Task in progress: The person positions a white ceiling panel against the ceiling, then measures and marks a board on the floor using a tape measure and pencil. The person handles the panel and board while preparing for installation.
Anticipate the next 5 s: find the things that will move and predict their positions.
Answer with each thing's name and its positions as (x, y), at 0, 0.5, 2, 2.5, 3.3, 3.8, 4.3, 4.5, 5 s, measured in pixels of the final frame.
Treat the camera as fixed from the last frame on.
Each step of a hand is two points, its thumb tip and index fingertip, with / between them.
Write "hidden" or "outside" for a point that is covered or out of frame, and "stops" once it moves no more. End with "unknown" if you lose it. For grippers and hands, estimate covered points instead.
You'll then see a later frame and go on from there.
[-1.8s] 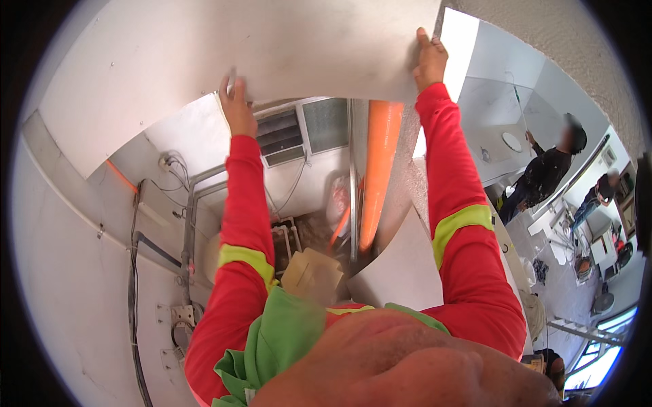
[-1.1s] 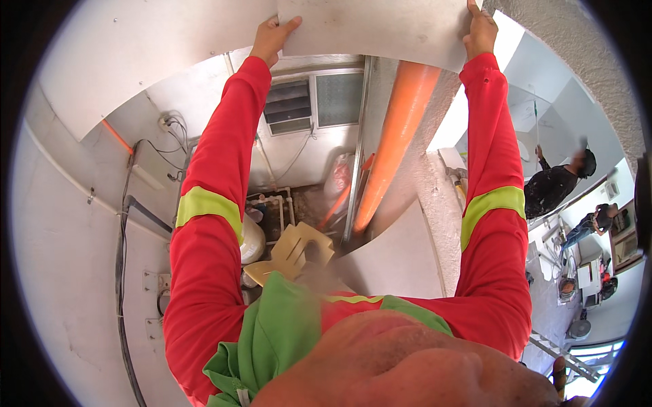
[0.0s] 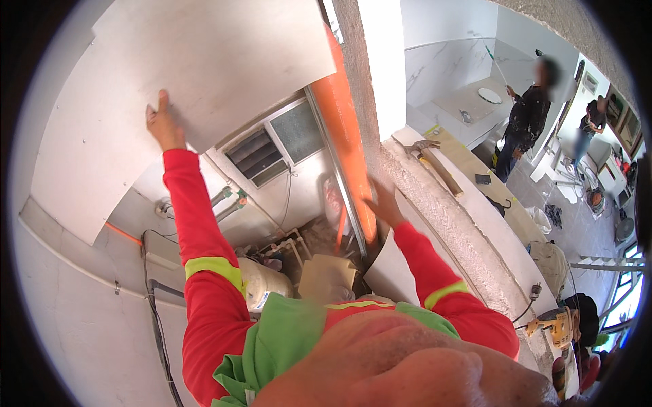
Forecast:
white ceiling panel: (224, 59) (178, 76) (190, 64) (199, 65) (192, 48) (202, 65) (203, 58) (198, 54) (204, 62)
left hand: (163, 90)/(153, 102) (133, 112)/(131, 122) (148, 92)/(135, 108) (146, 89)/(130, 103) (148, 83)/(132, 88) (144, 80)/(137, 72) (171, 79)/(150, 63) (172, 81)/(149, 65) (172, 82)/(157, 65)
right hand: (362, 198)/(370, 175) (404, 291)/(406, 277) (279, 68)/(281, 75) (279, 70)/(274, 73) (284, 67)/(281, 71) (280, 65)/(275, 68) (278, 62)/(273, 62) (279, 62)/(275, 62) (283, 64)/(277, 62)

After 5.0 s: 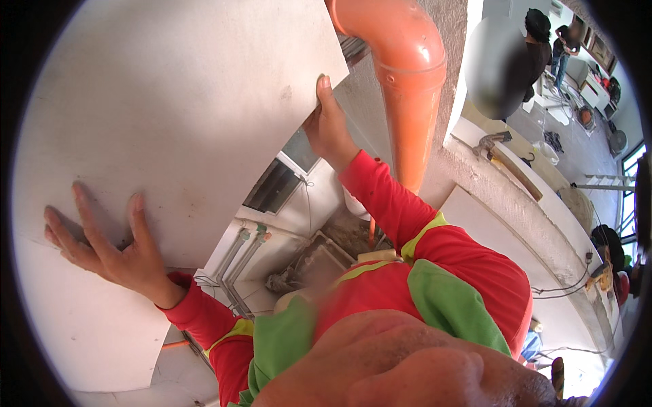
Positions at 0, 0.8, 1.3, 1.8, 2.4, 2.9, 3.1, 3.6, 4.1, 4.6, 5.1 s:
white ceiling panel: (178, 117) (163, 98) (150, 83) (149, 74) (149, 80) (147, 94) (146, 94) (151, 90) (155, 110) (164, 117) (167, 113)
right hand: (326, 76)/(297, 71) (321, 76)/(294, 75) (318, 79)/(293, 76) (313, 80)/(291, 78) (314, 79)/(293, 80) (317, 77)/(291, 80) (318, 76)/(292, 77) (315, 78)/(292, 81) (319, 76)/(292, 79) stops

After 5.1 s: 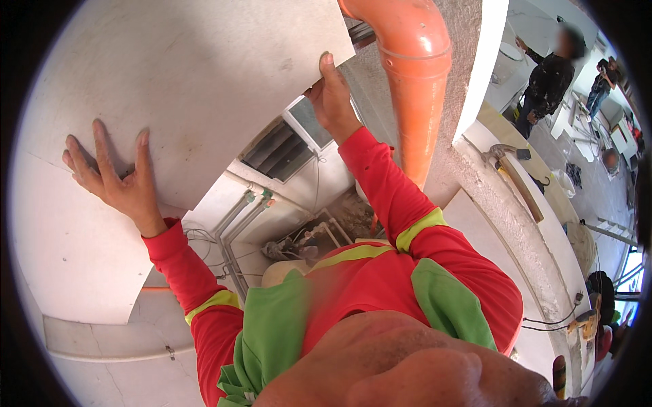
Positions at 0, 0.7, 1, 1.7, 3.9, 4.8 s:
white ceiling panel: (183, 71) (221, 46) (219, 46) (136, 80) outside outside
left hand: (147, 129)/(104, 118) (134, 127)/(101, 119) (137, 125)/(101, 117) (75, 210)/(68, 197) unknown
right hand: (330, 53)/(306, 53) (320, 54)/(305, 58) (320, 53)/(313, 69) (319, 65)/(322, 78) outside outside

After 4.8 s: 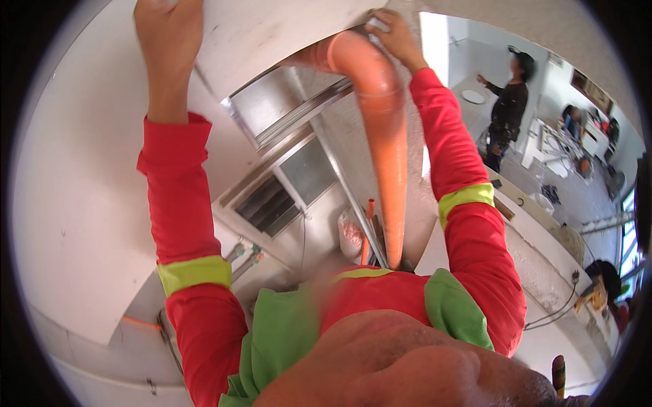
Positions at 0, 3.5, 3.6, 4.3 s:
white ceiling panel: (260, 25) (211, 11) stops
yellow pencil: hidden (430, 138) (417, 140) (382, 156)
left hand: outside (118, 9)/(108, 32) (117, 9)/(108, 32) (112, 12)/(112, 25)
right hand: (365, 27)/(371, 12) (418, 151)/(420, 135) (410, 153)/(411, 137) (366, 162)/(378, 145)

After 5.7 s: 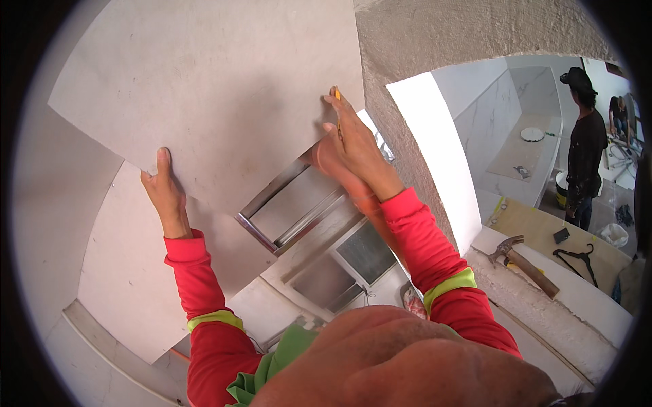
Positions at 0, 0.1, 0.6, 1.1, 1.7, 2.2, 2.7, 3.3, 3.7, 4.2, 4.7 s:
white ceiling panel: (224, 86) (224, 87) (219, 107) (231, 184) (219, 167) (217, 148) (215, 145) (217, 146) (214, 147) stops
yellow pencil: (337, 96) (335, 97) (324, 136) (351, 316) (377, 283) (413, 231) (374, 182) (332, 133) stops
left hand: (160, 149)/(157, 141) (160, 148)/(157, 141) (158, 144)/(156, 137) (140, 149)/(151, 134) (148, 147)/(154, 146) (141, 151)/(148, 150) (136, 153)/(144, 156) (136, 156)/(145, 159) (132, 157)/(142, 160) stops
right hand: (329, 126)/(330, 98) (327, 128)/(328, 100) (321, 172)/(318, 144) (351, 324)/(347, 315) (379, 324)/(377, 320) (389, 234)/(386, 229) (342, 125)/(338, 124) stops

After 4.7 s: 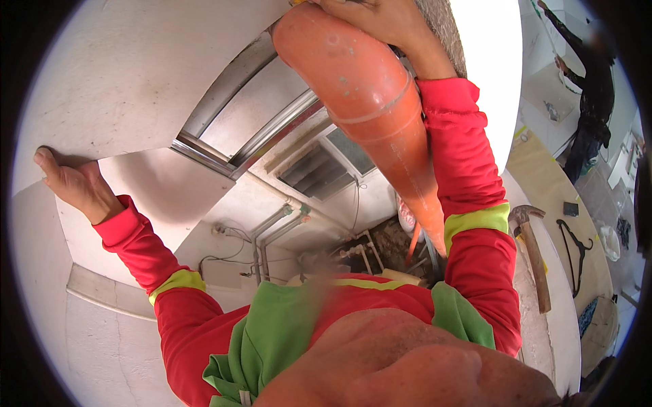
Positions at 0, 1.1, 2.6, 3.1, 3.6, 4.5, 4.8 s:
white ceiling panel: (127, 69) (126, 73) (116, 106) (153, 167) (217, 242) (400, 377) (403, 395)

